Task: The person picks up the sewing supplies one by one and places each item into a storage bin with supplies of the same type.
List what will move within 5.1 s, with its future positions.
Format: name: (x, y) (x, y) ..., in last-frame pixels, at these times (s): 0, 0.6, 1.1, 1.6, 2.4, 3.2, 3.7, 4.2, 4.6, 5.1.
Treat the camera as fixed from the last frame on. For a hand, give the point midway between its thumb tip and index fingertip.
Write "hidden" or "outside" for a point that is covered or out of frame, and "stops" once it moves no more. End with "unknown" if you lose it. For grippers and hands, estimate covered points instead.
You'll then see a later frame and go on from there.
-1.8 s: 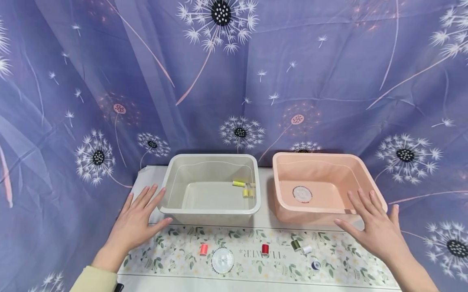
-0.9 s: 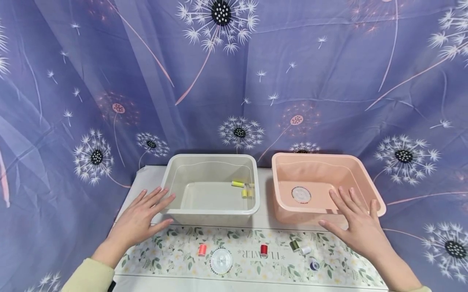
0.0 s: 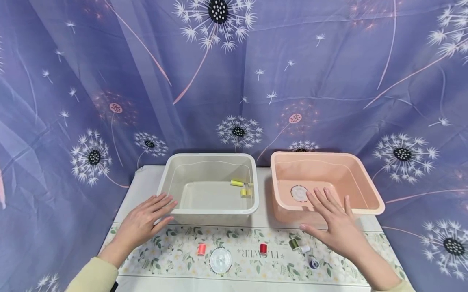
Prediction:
right hand: (306, 209) (284, 220) (265, 240) (244, 255) (219, 260) (210, 257) (211, 254) (208, 254) (206, 253) (202, 251)

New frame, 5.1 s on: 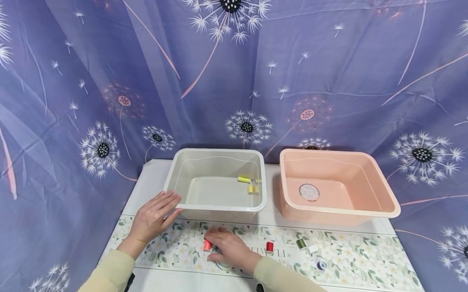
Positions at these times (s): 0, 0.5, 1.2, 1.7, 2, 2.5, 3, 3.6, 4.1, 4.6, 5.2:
bright coral pink thread spool: (208, 245) (206, 247) (205, 256) (206, 257) (208, 255) (212, 244) (220, 221) (225, 189) (224, 177) (217, 172) (211, 175)
right hand: (208, 247) (206, 250) (205, 256) (205, 256) (207, 253) (211, 242) (221, 218) (228, 186) (225, 175) (219, 172) (215, 176)

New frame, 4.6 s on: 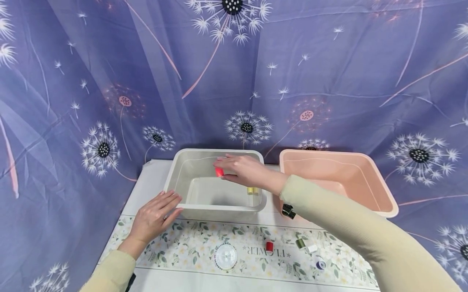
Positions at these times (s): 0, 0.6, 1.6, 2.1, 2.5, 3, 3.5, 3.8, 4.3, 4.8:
bright coral pink thread spool: (219, 171) (213, 174) (214, 175) (226, 190) stops
right hand: (219, 172) (215, 176) (218, 179) (218, 176) (220, 175) (225, 175) (236, 180) (244, 187) (253, 197) (260, 206)

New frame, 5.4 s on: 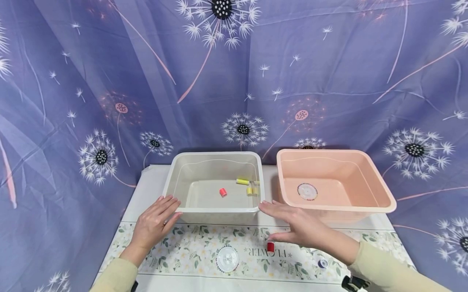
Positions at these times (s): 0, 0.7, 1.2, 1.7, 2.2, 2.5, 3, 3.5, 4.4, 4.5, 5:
right hand: (266, 224) (271, 234) (273, 236) (273, 237) (273, 241) (273, 241) (272, 241) (270, 243) (269, 243) (269, 242) (264, 240)

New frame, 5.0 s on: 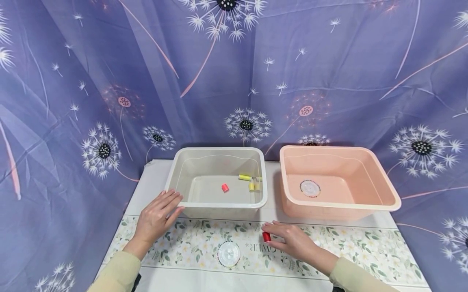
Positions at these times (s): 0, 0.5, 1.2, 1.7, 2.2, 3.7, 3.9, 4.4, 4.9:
dark red thread spool: (266, 237) (263, 235) (260, 220) (258, 198) (253, 178) (236, 161) (233, 160) (231, 162) (230, 164)
right hand: (266, 236) (264, 236) (259, 220) (258, 199) (254, 179) (236, 163) (234, 162) (232, 165) (232, 167)

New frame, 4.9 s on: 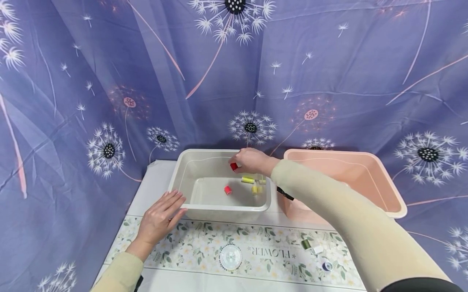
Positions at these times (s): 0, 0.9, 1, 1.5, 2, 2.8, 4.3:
dark red thread spool: (234, 166) (236, 190) stops
right hand: (235, 169) (232, 166) (231, 166) (239, 168) (255, 180) (275, 194) (288, 226)

